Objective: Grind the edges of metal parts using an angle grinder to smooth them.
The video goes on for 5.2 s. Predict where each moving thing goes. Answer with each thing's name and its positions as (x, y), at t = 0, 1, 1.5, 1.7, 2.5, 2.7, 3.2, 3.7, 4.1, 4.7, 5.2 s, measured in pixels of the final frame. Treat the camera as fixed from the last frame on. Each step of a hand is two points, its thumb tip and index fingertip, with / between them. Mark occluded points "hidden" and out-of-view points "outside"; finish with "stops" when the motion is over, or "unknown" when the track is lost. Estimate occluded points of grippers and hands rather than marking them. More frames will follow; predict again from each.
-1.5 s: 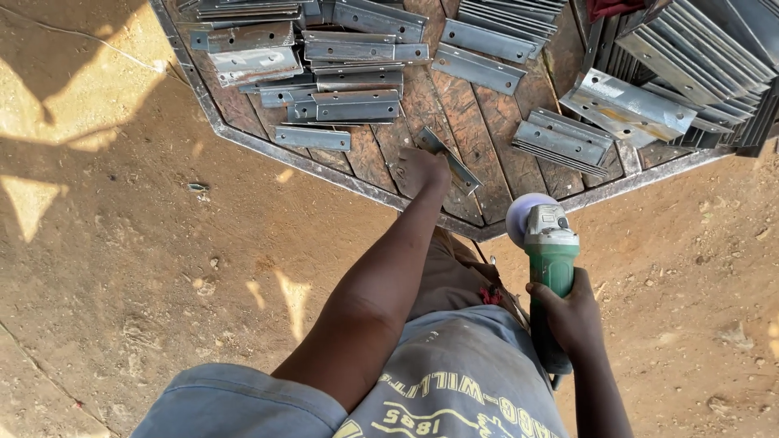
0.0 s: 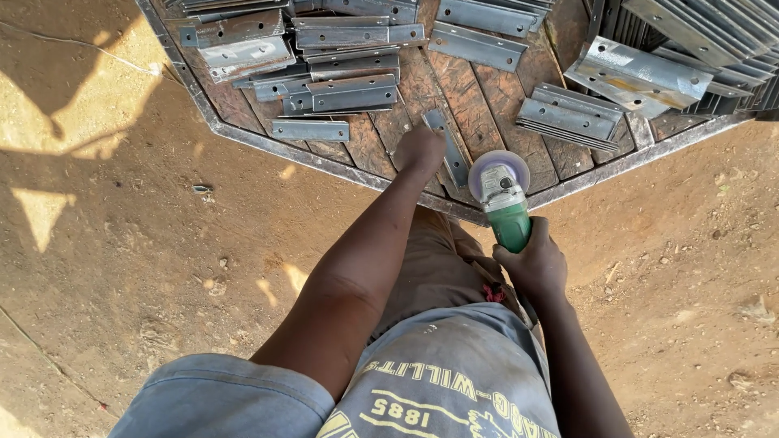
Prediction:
green angle grinder: (509, 221) (506, 220) (513, 221) (503, 218) (478, 152) (502, 204) (543, 258) (531, 252) (484, 173) (475, 171) (468, 196)
steel angle bracket with holes: (448, 148) (448, 148) (448, 148) (440, 144) (441, 143) (441, 142) (456, 159) (424, 160) stops
left hand: (438, 131)/(433, 145) (441, 134)/(432, 144) (423, 114)/(429, 138) (405, 110)/(416, 126) (393, 120)/(397, 132) (393, 124)/(396, 131) (459, 145)/(463, 138) (417, 145)/(410, 157) (391, 143)/(398, 148) stops
right hand: (497, 251)/(528, 226) (498, 250)/(524, 227) (501, 250)/(529, 227) (493, 245)/(520, 222) (475, 181)/(497, 152) (497, 234)/(525, 208) (525, 282)/(559, 264) (513, 278)/(545, 259) (477, 201)/(502, 176) (472, 197)/(494, 173) (470, 224)/(490, 194)

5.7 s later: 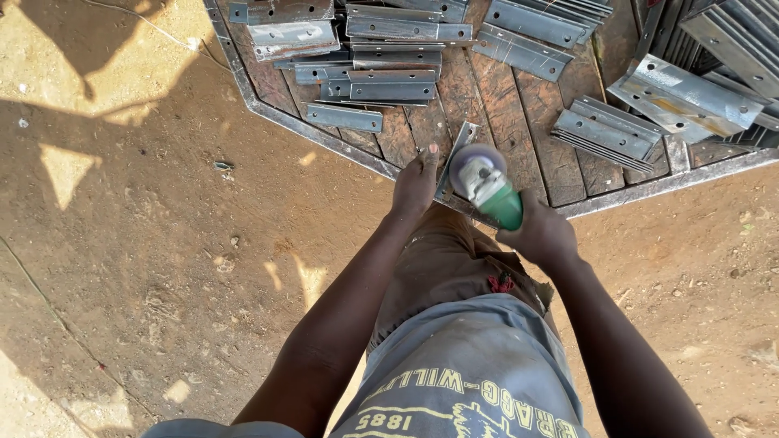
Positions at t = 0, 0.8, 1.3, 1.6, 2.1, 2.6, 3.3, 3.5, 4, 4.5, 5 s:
green angle grinder: (499, 203) (494, 213) (491, 217) (532, 216) (557, 244) (510, 200) (486, 172) (479, 168) (481, 173) (521, 179) (521, 180)
left hand: (432, 146)/(432, 151) (435, 144)/(431, 151) (433, 144)/(437, 149) (444, 164)/(444, 157) (441, 166)/(438, 170) (453, 194)/(444, 197) (442, 192)/(442, 200) (439, 187)/(441, 199) (441, 189)/(441, 199) (445, 192)/(443, 198) (450, 191)/(449, 193)
right hand: (497, 233)/(520, 207) (493, 241)/(514, 215) (487, 248)/(508, 219) (518, 239)/(540, 218) (524, 253)/(546, 252) (484, 206)/(502, 202) (458, 175)/(488, 175) (448, 166)/(481, 169) (452, 173)/(485, 176) (520, 181)/(506, 195) (533, 180)/(505, 196)

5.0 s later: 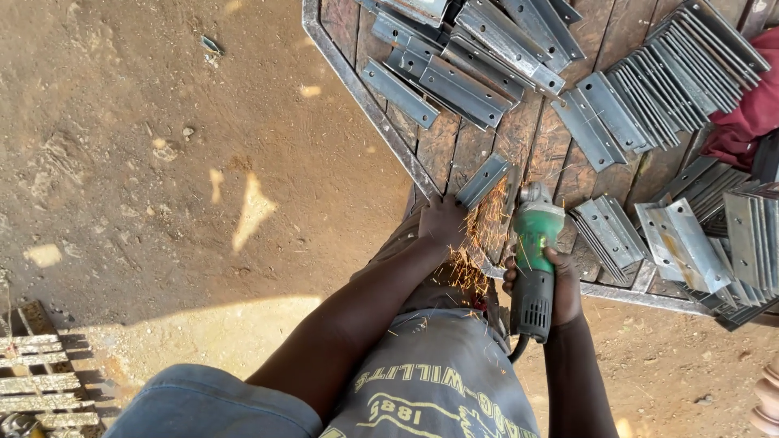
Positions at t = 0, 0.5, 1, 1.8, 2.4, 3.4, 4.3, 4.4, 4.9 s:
green angle grinder: (536, 247) (529, 226) (550, 270) (546, 265) (540, 264) (531, 237) (523, 245) (522, 239) (531, 246)
steel angle bracket with holes: (481, 184) (476, 183) (485, 186) (492, 200) (495, 203) (489, 210) (486, 214) (487, 215) (492, 209)
right hand: (548, 255)/(512, 251) (509, 225)/(547, 221) (524, 265)/(541, 277) (529, 264)/(547, 272) (524, 262)/(534, 262) (513, 224)/(529, 231) (500, 234)/(544, 234) (498, 227)/(533, 224) (530, 239)/(527, 238)

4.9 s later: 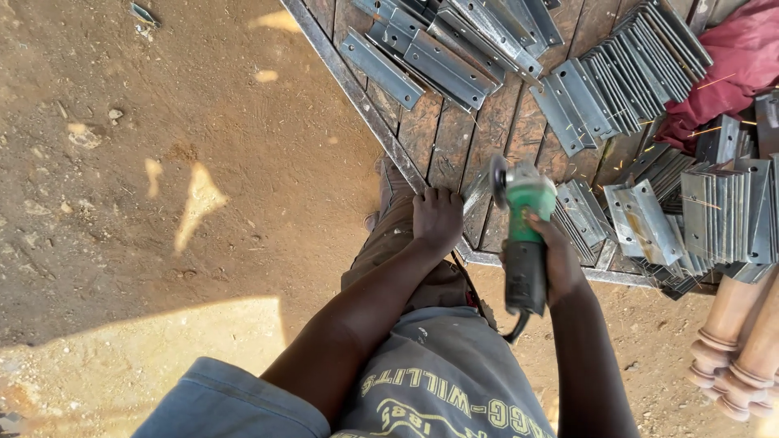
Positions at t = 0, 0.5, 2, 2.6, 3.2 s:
green angle grinder: (527, 225) (532, 240) (560, 272) (540, 246) (554, 255)
steel angle bracket with holes: (477, 192) (478, 185) (474, 169) (477, 173) (481, 190)
left hand: (453, 205)/(451, 208) (452, 210)/(450, 208) (442, 190)/(454, 166) (446, 193)/(458, 170) (450, 197)/(459, 176)
right hand: (529, 217)/(521, 217) (555, 239)/(507, 234) (546, 271)/(548, 269) (541, 249)/(531, 241) (533, 253)/(544, 264)

